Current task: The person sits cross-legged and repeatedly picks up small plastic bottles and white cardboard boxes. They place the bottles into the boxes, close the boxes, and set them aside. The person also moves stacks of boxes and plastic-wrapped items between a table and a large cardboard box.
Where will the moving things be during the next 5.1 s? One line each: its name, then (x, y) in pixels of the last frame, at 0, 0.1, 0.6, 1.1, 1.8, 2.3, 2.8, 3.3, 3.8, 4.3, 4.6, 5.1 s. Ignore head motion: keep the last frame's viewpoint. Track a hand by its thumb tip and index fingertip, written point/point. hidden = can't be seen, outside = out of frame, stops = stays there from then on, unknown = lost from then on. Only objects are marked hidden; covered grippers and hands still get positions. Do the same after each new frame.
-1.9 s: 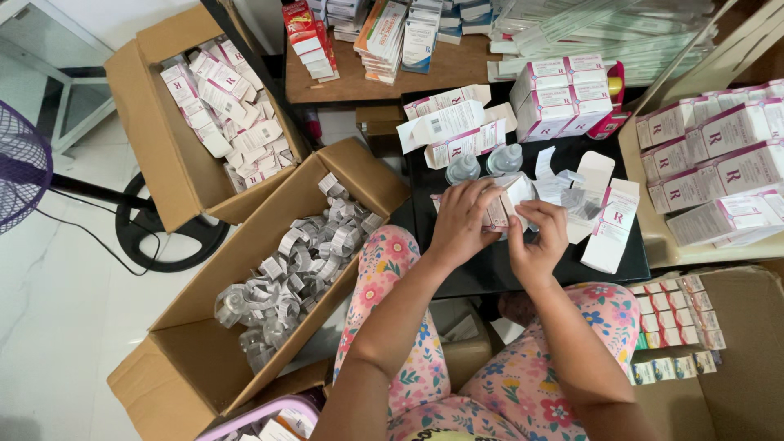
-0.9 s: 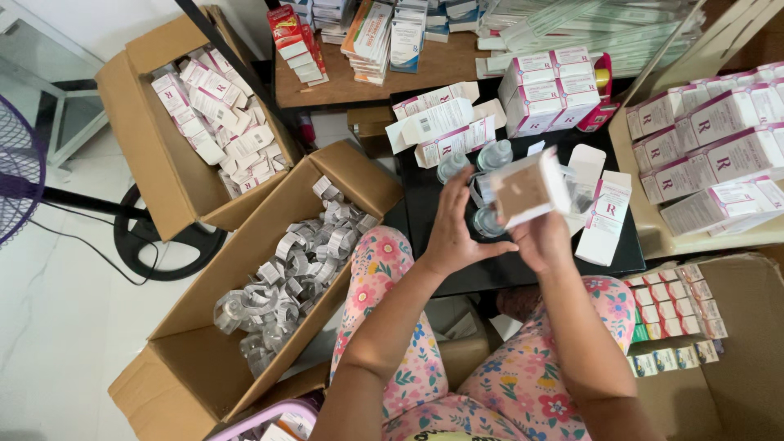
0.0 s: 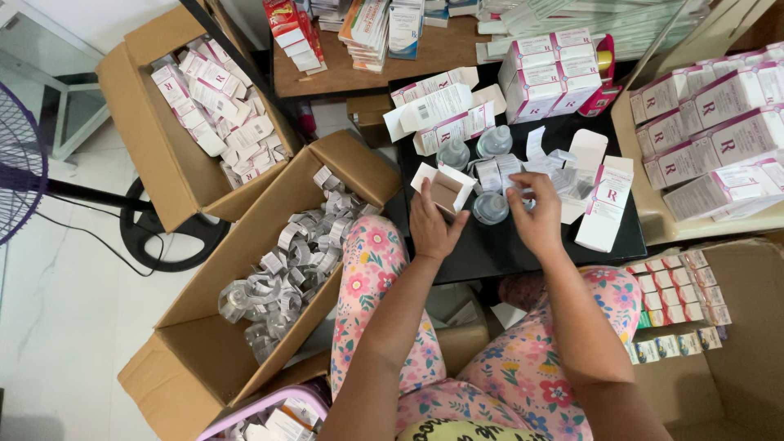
white printed label strip: hidden hidden hidden (572, 184) (527, 256) (545, 244) (529, 205) (525, 220) (519, 197) (512, 215) hidden hidden
left hand: (469, 212)/(424, 181) (456, 210)/(424, 177) (467, 213)/(426, 181) (479, 214)/(440, 189) (498, 216)/(513, 194) (504, 224)/(495, 182) (536, 262)/(516, 214) (498, 221)/(494, 197) (485, 214)/(489, 205) (488, 235)/(484, 199) (494, 231)/(481, 198) (490, 227)/(477, 213)
right hand: (510, 191)/(513, 180) (508, 195)/(512, 184) (574, 184)/(583, 173) (564, 185)/(573, 184) (533, 231)/(522, 217) (554, 229)/(535, 212) (543, 208)/(553, 204) (558, 196)/(561, 192) (546, 200)/(546, 191) (522, 217)/(524, 219) (506, 233)/(511, 221) (486, 233)/(513, 205)

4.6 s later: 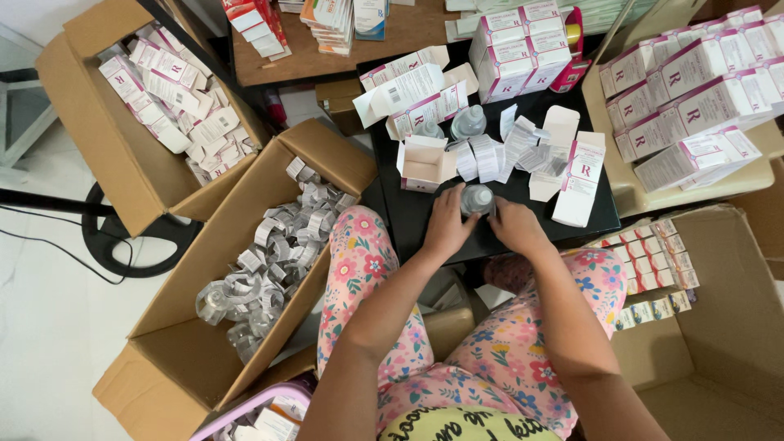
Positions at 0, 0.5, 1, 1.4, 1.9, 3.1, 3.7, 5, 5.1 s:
white and pink medicine box: (423, 164) (423, 164) (423, 164) (423, 164) (452, 187) (458, 193) (469, 199) (474, 208) (469, 208)
small clear plastic bottle: (477, 200) (478, 198) (496, 190) (534, 183) (484, 209) (464, 214) (481, 217) hidden hidden
left hand: (477, 215)/(462, 182) (473, 210)/(459, 197) (461, 206)/(440, 187) (453, 196)/(394, 159) (458, 209)/(427, 176) (462, 221)/(448, 193) (471, 224)/(450, 189) (477, 229)/(444, 175) (474, 232)/(444, 172)
right hand: (489, 215)/(493, 203) (469, 217)/(494, 187) (480, 208)/(505, 189) (502, 191)/(542, 165) (465, 227)/(487, 189) (456, 226)/(471, 183) (468, 226)/(477, 189) (476, 223)/(488, 189) (497, 205)/(500, 188)

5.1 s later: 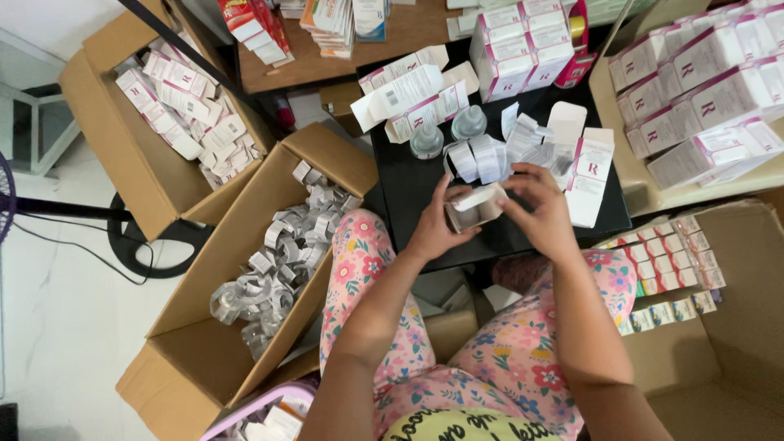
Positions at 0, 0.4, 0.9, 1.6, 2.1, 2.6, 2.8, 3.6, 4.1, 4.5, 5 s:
white and pink medicine box: (474, 207) (476, 205) (476, 202) (468, 204) (470, 207) (391, 171) (341, 158) (316, 145) (436, 55) (448, 54) (456, 51)
stack of flattened white and pink boxes: (412, 94) (412, 94) (412, 94) (412, 94) (412, 94) (412, 94) (405, 105) (426, 19) (606, 135) (607, 130) (594, 122)
left hand: (480, 230)/(448, 172) (456, 216)/(450, 169) (473, 204)/(474, 176) (466, 213)/(471, 189) (467, 233)/(472, 193) (400, 193)/(380, 154) (360, 171)/(326, 144) (334, 154)/(295, 140) (427, 74)/(424, 22) (439, 72)/(434, 27) (452, 90)/(419, 51)
right hand: (501, 203)/(503, 186) (509, 191)/(505, 187) (482, 204)/(494, 187) (479, 218)/(476, 207) (480, 229)/(476, 208) (451, 122)/(436, 84) (438, 115)/(390, 63) (445, 32)/outside (612, 140)/(615, 123) (618, 134)/(623, 115) (598, 127)/(608, 111)

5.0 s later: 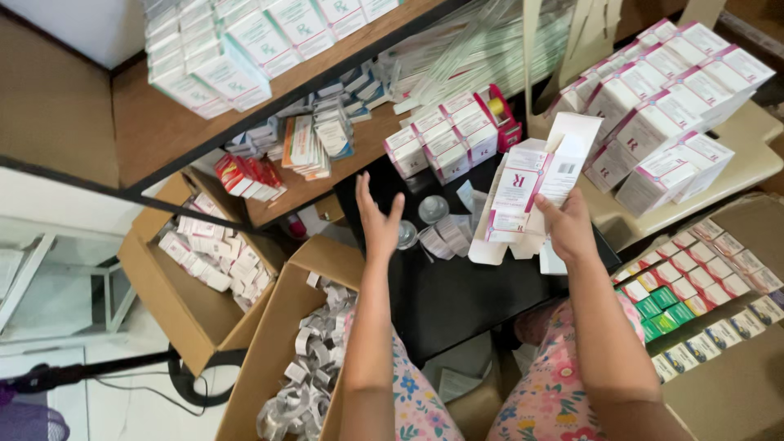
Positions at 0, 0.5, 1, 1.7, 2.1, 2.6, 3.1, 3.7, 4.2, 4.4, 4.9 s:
small clear plastic bottle: (405, 234) (405, 234) (405, 234) (405, 234) (405, 234) (363, 236) (362, 233) (373, 217) stops
small clear plastic bottle: (432, 209) (432, 209) (429, 218) (415, 221) (420, 206) hidden hidden (407, 214) stops
stack of flattened white and pink boxes: (533, 192) (376, 263) (376, 251) (378, 242) (380, 242) (390, 243) (386, 245) (374, 237) (380, 231) stops
flattened white and pink box: (552, 255) (552, 255) (552, 255) (552, 255) (552, 255) (552, 255) (552, 255) (543, 218) (553, 215) (544, 207) (546, 210)
bunch of curled white labels: (447, 236) (447, 236) (447, 236) (447, 236) (447, 236) (447, 236) (447, 236) (447, 236) (462, 226) (466, 201) (460, 201)
left hand: (402, 197)/(365, 176) (376, 275)/(350, 264) (375, 258)/(358, 256) (382, 243)/(344, 241) (377, 248)/(344, 242) (384, 248)/(355, 239) (381, 249)/(349, 237) (416, 254)/(397, 235) (469, 246)/(437, 224) (473, 244)/(439, 218) (397, 260)/(381, 240)
right hand: (537, 196)/(542, 179) (422, 280)/(417, 254) (390, 224)/(390, 222) (411, 215)/(406, 196) (424, 197)/(420, 187) (365, 227)/(355, 221) (365, 237)/(351, 217) (564, 206)/(565, 202) (553, 212)/(567, 195) (549, 212)/(559, 194) (473, 224)/(472, 213)

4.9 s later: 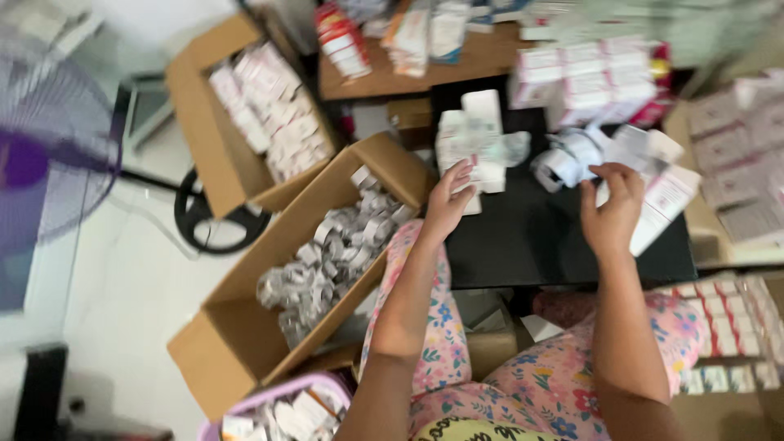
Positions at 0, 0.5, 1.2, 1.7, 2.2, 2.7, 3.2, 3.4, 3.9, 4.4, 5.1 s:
small clear plastic bottle: hidden hidden hidden (336, 239) (357, 207) (335, 228) (342, 221) (354, 199) (535, 191) (570, 199) (567, 206)
small clear plastic bottle: hidden hidden hidden hidden hidden hidden hidden (275, 302) (398, 202) (505, 190) (526, 205)
left hand: (473, 189)/(465, 163) (294, 257)/(281, 249) (344, 301)/(314, 295) (350, 257)/(332, 246) (304, 314)/(283, 309) (317, 324)/(293, 303) (300, 317)/(278, 301) (289, 300)/(257, 304) (383, 207)/(408, 190) (522, 206)/(508, 176) (527, 222)/(531, 187)
right hand: (588, 182)/(595, 170) (329, 208)/(327, 197) (339, 221)/(337, 213) (329, 255)/(326, 231) (346, 221)/(351, 204) (324, 242)/(338, 217) (330, 233)/(348, 209) (338, 206)/(357, 185) (518, 201)/(549, 180) (575, 207)/(589, 187) (563, 209)/(584, 201)

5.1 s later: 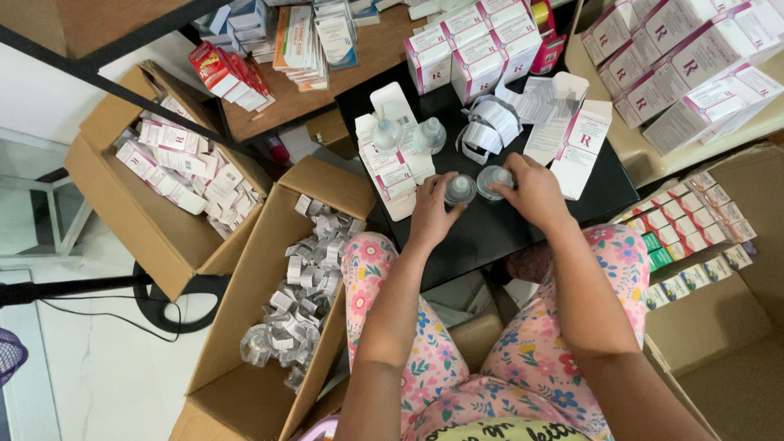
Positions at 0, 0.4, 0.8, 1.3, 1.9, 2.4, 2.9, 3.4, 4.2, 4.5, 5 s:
small clear plastic bottle: (428, 136) (428, 136) (428, 136) (428, 136) (428, 136) (428, 136) (428, 136) (428, 136) (428, 136) (429, 140) (439, 117)
white printed label strip: hidden hidden hidden (477, 138) (430, 182) (422, 192) (357, 218) (401, 215) (378, 165) (360, 166) (361, 164)
left hand: (464, 208)/(455, 174) (456, 200)/(440, 169) (396, 176)/(380, 165) (392, 174)/(385, 166) (436, 192)/(437, 178) (417, 191)/(423, 183) (302, 199)/(331, 189) (394, 188)/(423, 192) (378, 180)/(373, 169) (365, 180)/(359, 173) (365, 181)/(361, 174)
right hand: (491, 187)/(508, 172) (510, 165)/(524, 140) (510, 140)/(513, 125) (474, 156)/(482, 129) (450, 208)/(459, 189) (445, 216)/(454, 205) (440, 209)/(438, 203) (398, 192)/(395, 176) (439, 138)/(439, 112) (441, 133)/(432, 117) (448, 118)/(447, 74)

